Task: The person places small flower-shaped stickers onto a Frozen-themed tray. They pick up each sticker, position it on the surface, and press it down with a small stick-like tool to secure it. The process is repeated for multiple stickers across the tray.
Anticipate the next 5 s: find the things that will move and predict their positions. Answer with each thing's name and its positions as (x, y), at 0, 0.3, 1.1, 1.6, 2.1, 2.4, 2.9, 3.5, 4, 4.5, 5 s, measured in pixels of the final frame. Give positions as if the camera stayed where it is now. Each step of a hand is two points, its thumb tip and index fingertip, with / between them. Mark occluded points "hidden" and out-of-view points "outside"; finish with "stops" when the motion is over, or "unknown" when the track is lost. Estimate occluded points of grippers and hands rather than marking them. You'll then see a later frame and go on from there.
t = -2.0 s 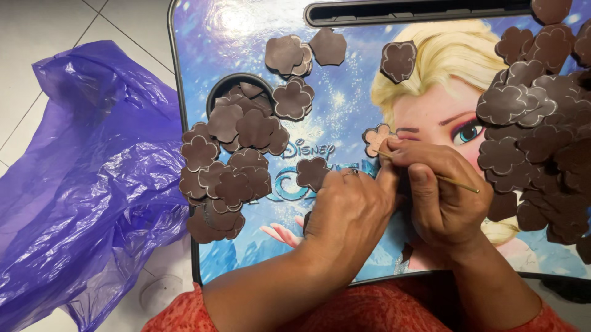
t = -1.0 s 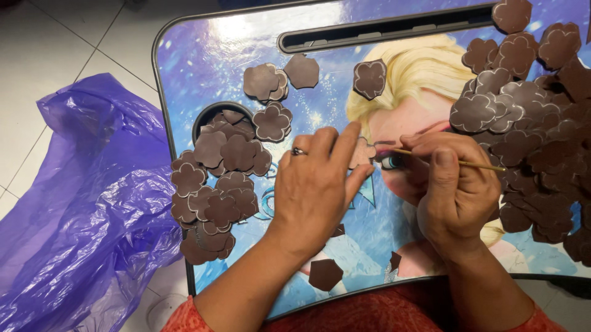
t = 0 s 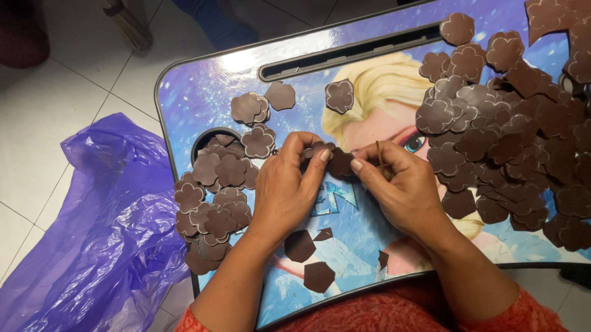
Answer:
thin gold stick tool: (380, 157) (349, 153) (260, 142) (375, 146) (371, 114) (380, 125) (385, 121) (384, 120) (370, 139) (363, 145) (358, 148)
tan flower template: (319, 151) (326, 152) (179, 109) (293, 129) (336, 141) (350, 142) (355, 140) (354, 141) (338, 161) (334, 164) (331, 164)
brown flower cutout: (341, 163) (412, 176) hidden hidden hidden hidden hidden hidden hidden hidden hidden
brown flower cutout: (258, 142) (258, 142) (234, 150) (326, 164) (326, 164) (326, 164) (334, 169) (332, 170) (327, 168) stops
left hand: (326, 153)/(316, 144) (330, 157)/(328, 149) (178, 112)/(181, 106) (290, 131)/(287, 111) (321, 154)/(318, 127) (328, 189)/(323, 144) (322, 182)/(321, 172) (336, 179)/(329, 152) (327, 185)/(316, 158) (326, 186)/(313, 163) (326, 180)/(312, 163)
right hand: (356, 166)/(356, 158) (434, 169)/(436, 164) (260, 162)/(258, 143) (359, 160)/(361, 145) (352, 130)/(347, 127) (365, 134)/(357, 121) (368, 132)/(366, 121) (369, 132)/(365, 122) (352, 155)/(349, 145) (345, 159)/(347, 148) (341, 161)/(347, 149)

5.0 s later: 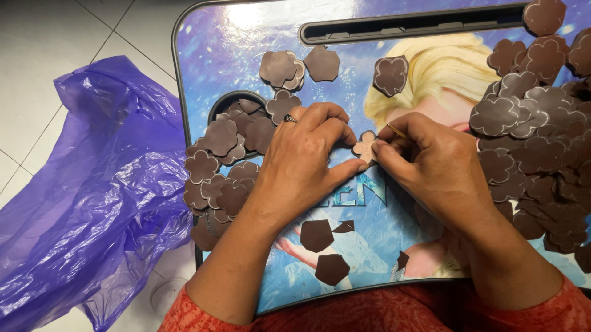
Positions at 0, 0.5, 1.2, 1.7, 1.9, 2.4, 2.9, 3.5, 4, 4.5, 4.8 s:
thin gold stick tool: (400, 134) (419, 135) (414, 135) (412, 135) (411, 134) (411, 135) (409, 135) (464, 98) (402, 151) (395, 162) (397, 163)
left hand: (360, 164)/(348, 144) (361, 165)/(347, 145) (360, 166)/(347, 144) (357, 174)/(354, 143) (354, 154)/(350, 143) (352, 151)/(350, 142) (353, 149)/(350, 140) (353, 164)/(359, 154) (359, 195)/(363, 168) (360, 195)/(360, 192) (362, 194)/(365, 181)
right hand: (377, 146)/(387, 133) (394, 153)/(386, 138) (389, 149)/(385, 133) (387, 149)/(386, 131) (389, 149)/(386, 130) (386, 148)/(384, 133) (385, 149)/(383, 133) (439, 99)/(417, 108) (388, 148)/(388, 149) (375, 156)/(378, 153) (378, 160)/(385, 156)

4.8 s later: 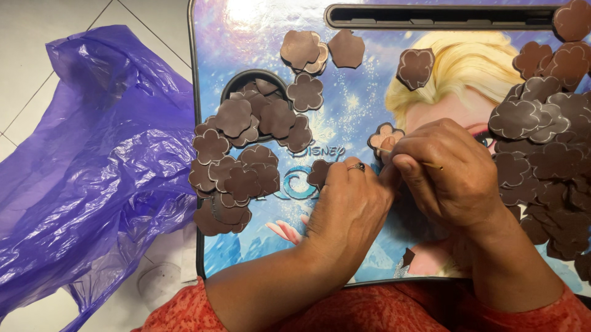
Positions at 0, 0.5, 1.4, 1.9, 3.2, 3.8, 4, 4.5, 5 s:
thin gold stick tool: (412, 159) (413, 151) (417, 140) (424, 133) (437, 141) (431, 149) (433, 151) stops
left hand: (368, 188)/(373, 175) (370, 188)/(375, 175) (371, 188)/(384, 142) (370, 190)/(377, 148) (384, 195)/(385, 137) (380, 195)/(384, 139) (378, 186)/(387, 138) (358, 176)/(386, 134) (355, 177)/(383, 136)
right hand: (393, 153)/(400, 151) (395, 145)/(398, 144) (404, 130)/(410, 137) (412, 120)/(417, 125) (420, 129)/(427, 136) (414, 140)/(421, 143) (415, 145)/(420, 148) (403, 152)/(412, 152) (409, 149)/(417, 148)

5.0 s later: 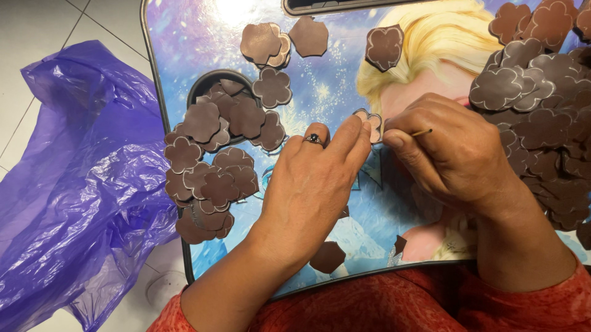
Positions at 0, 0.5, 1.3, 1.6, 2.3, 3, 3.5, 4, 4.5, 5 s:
thin gold stick tool: (408, 136) (411, 126) (405, 138) (397, 145) (397, 138) (457, 124) (396, 105) (399, 108) (401, 110) (415, 84)
tan flower template: (367, 126) (366, 126) (365, 127) (365, 128) (367, 125) (367, 124) (350, 112) (371, 110) (367, 130) (372, 112)
brown flower cutout: (367, 125) (367, 125) (367, 125) (367, 125) (367, 125) (367, 125) (363, 117) (485, 96) (514, 83) (514, 83)
brown flower cutout: (272, 88) (272, 88) (272, 88) (272, 88) (272, 88) (272, 88) (272, 88) (272, 88) (272, 88) (279, 73)
left hand: (337, 168)/(360, 122) (339, 171)/(363, 123) (362, 132)/(352, 125) (359, 133)/(355, 123) (347, 175)/(355, 147) (386, 151)/(369, 130) (365, 115)/(343, 103) (362, 123)/(366, 106) (342, 122)/(324, 91) (285, 78)/(279, 92)
right hand: (386, 133)/(394, 132) (394, 118)/(401, 121) (383, 133)/(388, 134) (371, 143)/(378, 139) (383, 131)/(387, 134) (466, 102)/(439, 117) (382, 125)/(379, 95) (485, 88)/(484, 66) (372, 124)/(365, 125) (386, 100)/(375, 100)

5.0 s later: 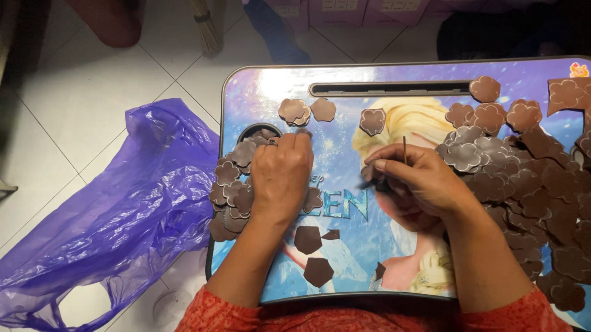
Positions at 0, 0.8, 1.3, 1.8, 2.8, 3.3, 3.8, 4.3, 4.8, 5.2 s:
thin gold stick tool: (404, 155) (423, 153) (407, 167) (400, 172) (406, 177) (406, 179) (406, 178) (420, 168) (412, 173) (404, 177)
tan flower template: (371, 172) (379, 162) (366, 183) (364, 185) (365, 186) (366, 187) (366, 185) (374, 188) (368, 193) (366, 196)
brown flower cutout: (303, 136) (363, 179) (360, 181) (358, 181) (362, 183) (362, 184) (361, 183) (360, 190) stops
left hand: (307, 140)/(302, 148) (350, 189)/(355, 167) (348, 188)/(346, 177) (345, 183)/(347, 179) (353, 191)/(345, 181) (360, 204)/(348, 178) (360, 200)/(354, 177) (362, 208)/(349, 182) (354, 212)/(350, 180) (356, 208)/(349, 182)
right hand: (382, 164)/(374, 163) (388, 157)/(380, 148) (377, 176)/(375, 170) (373, 178)/(376, 172) (384, 187)/(382, 176) (383, 191)/(379, 177) (377, 186)/(371, 168) (388, 179)/(390, 180) (378, 184)/(377, 178) (373, 185)/(374, 180)

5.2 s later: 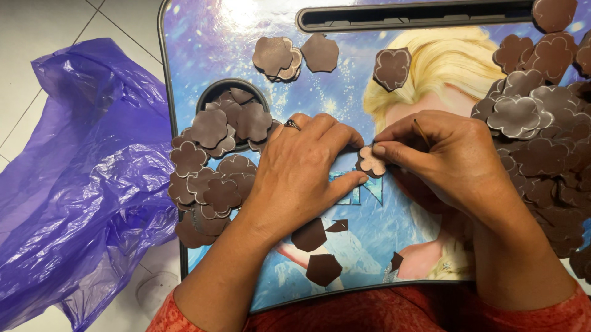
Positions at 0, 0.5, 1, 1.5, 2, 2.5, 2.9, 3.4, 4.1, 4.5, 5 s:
thin gold stick tool: (422, 136) (423, 136) (444, 127) (446, 129) (430, 140) (420, 145) (416, 146) (443, 133) (417, 149) (414, 158) (411, 172)
left hand: (363, 181)/(354, 148) (366, 173)/(354, 147) (362, 180)/(362, 148) (358, 175)/(366, 144) (356, 173)/(351, 148) (349, 162)/(353, 147) (361, 169)/(354, 149) (362, 166)/(358, 147) (364, 171)/(375, 162) (345, 207)/(370, 161) (357, 215)/(359, 202)
right hand: (381, 147)/(381, 140) (381, 150)/(383, 144) (403, 141)/(399, 142) (405, 152)/(395, 139) (394, 154)/(386, 147) (388, 157)/(381, 145) (387, 156)/(380, 143) (407, 147)/(399, 136) (393, 161)/(388, 148) (422, 118)/(404, 130) (389, 166)/(389, 161)

